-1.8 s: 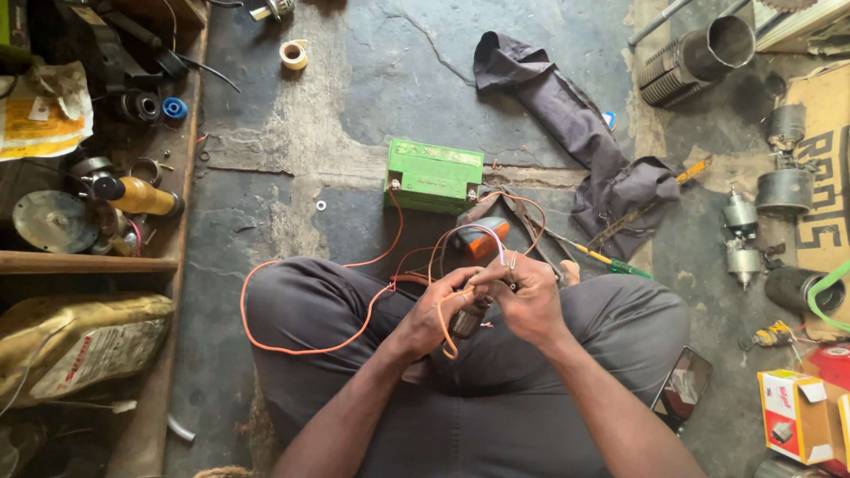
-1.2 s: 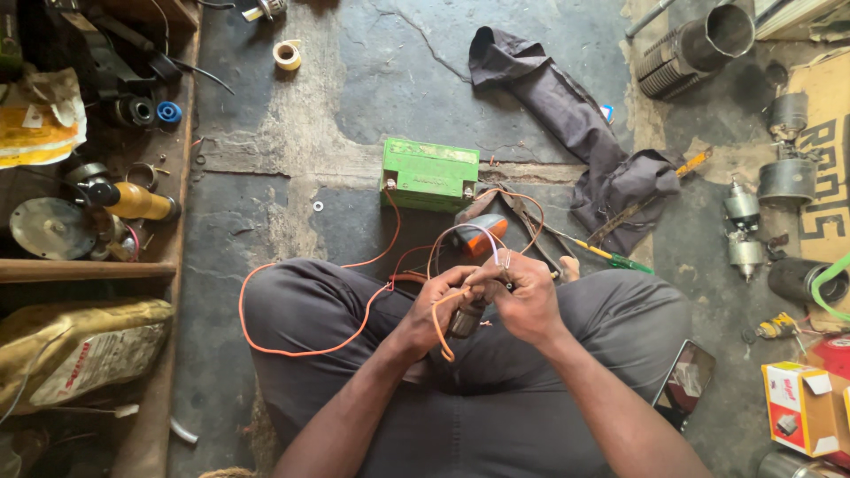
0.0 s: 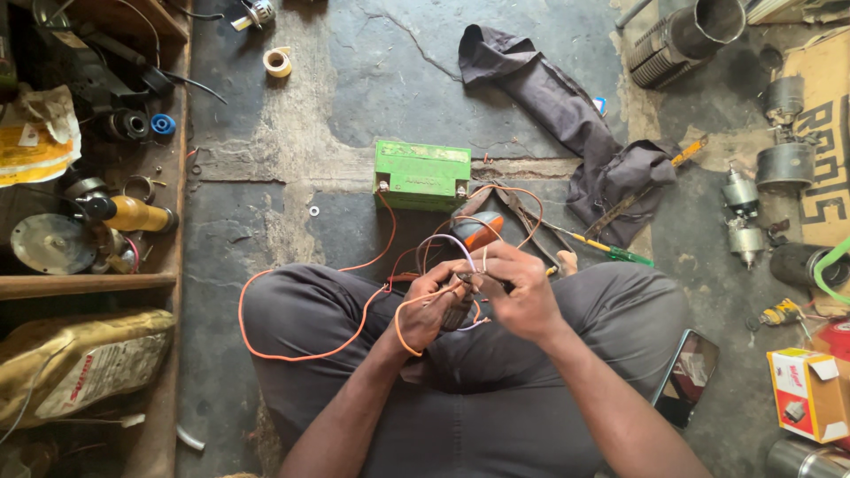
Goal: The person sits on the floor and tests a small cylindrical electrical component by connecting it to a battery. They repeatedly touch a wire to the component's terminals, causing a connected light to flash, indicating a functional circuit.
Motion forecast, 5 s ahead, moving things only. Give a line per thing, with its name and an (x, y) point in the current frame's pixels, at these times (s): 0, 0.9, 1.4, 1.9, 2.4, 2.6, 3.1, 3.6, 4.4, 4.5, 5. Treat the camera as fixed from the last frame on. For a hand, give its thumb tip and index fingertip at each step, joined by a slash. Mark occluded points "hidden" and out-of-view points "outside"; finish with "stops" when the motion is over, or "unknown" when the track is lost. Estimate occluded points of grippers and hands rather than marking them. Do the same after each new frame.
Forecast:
cylindrical metal motor armature: (456, 308) (441, 291) stops
metal test probe with purple lead: (483, 276) (557, 283) (515, 310) (518, 311) (520, 293) (505, 313) (498, 325) stops
left hand: (465, 287)/(476, 274) (442, 277)/(456, 256) stops
right hand: (474, 278)/(466, 267) (526, 281)/(529, 281) (483, 302)/(489, 297) (482, 300)/(489, 297) (510, 292)/(518, 287) (486, 300)/(501, 298) (475, 305)/(494, 313) (467, 305)/(487, 311) stops

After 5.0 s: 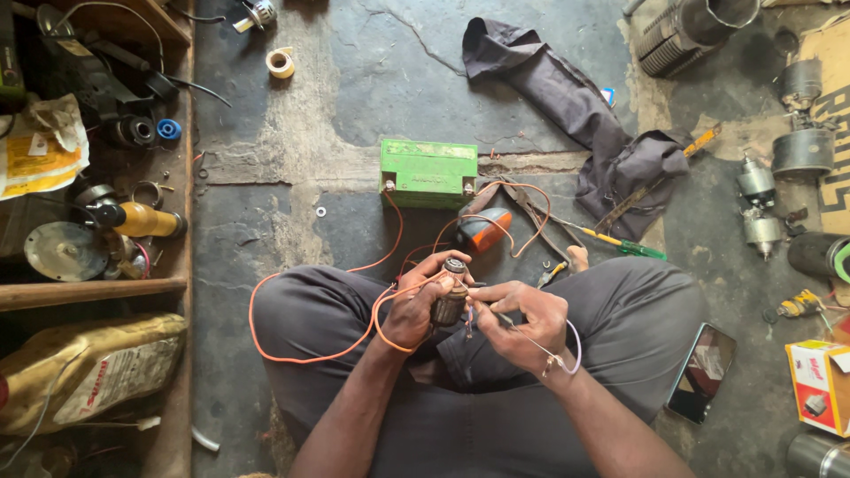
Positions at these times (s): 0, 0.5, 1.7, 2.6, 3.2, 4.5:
metal test probe with purple lead: (510, 323) (532, 308) (522, 315) (523, 308) (544, 287) (523, 314)
left hand: (449, 282)/(466, 259) (440, 281)/(462, 259) (445, 283)/(465, 260) (446, 283)/(465, 260) (430, 275)/(454, 254) (450, 280)/(465, 264)
right hand: (478, 303)/(495, 311) (502, 296)/(518, 296) (482, 299)/(490, 298) (485, 299)/(493, 300) (517, 285)/(529, 279) (492, 290)/(496, 293)

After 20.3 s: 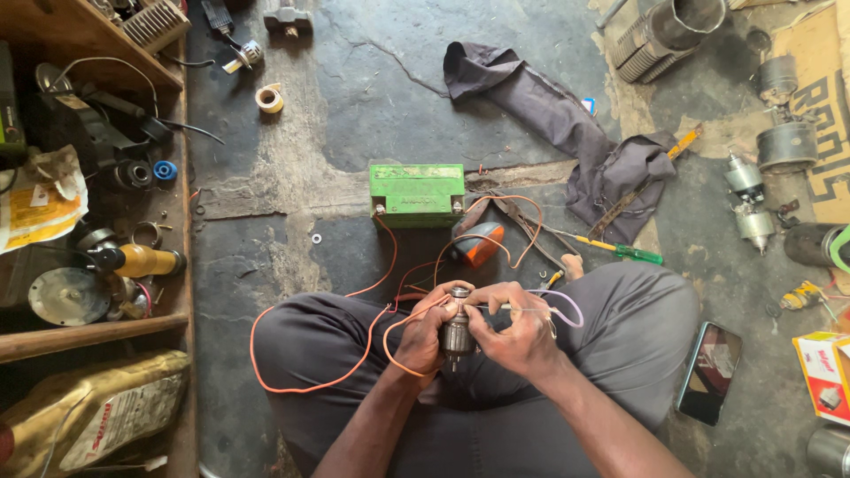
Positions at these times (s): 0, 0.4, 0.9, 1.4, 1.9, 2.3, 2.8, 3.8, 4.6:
metal test probe with purple lead: (509, 307) (509, 306) (507, 310) (505, 311) (505, 312) (518, 306) (521, 297) (520, 290) (521, 298)
right hand: (468, 308)/(485, 307) (469, 307)/(492, 304) (469, 310)/(476, 309) (461, 306)/(481, 304) (470, 308)/(466, 306) (473, 297)/(502, 296) (479, 294)/(505, 290) (483, 302)/(500, 291) (485, 301)/(502, 299)

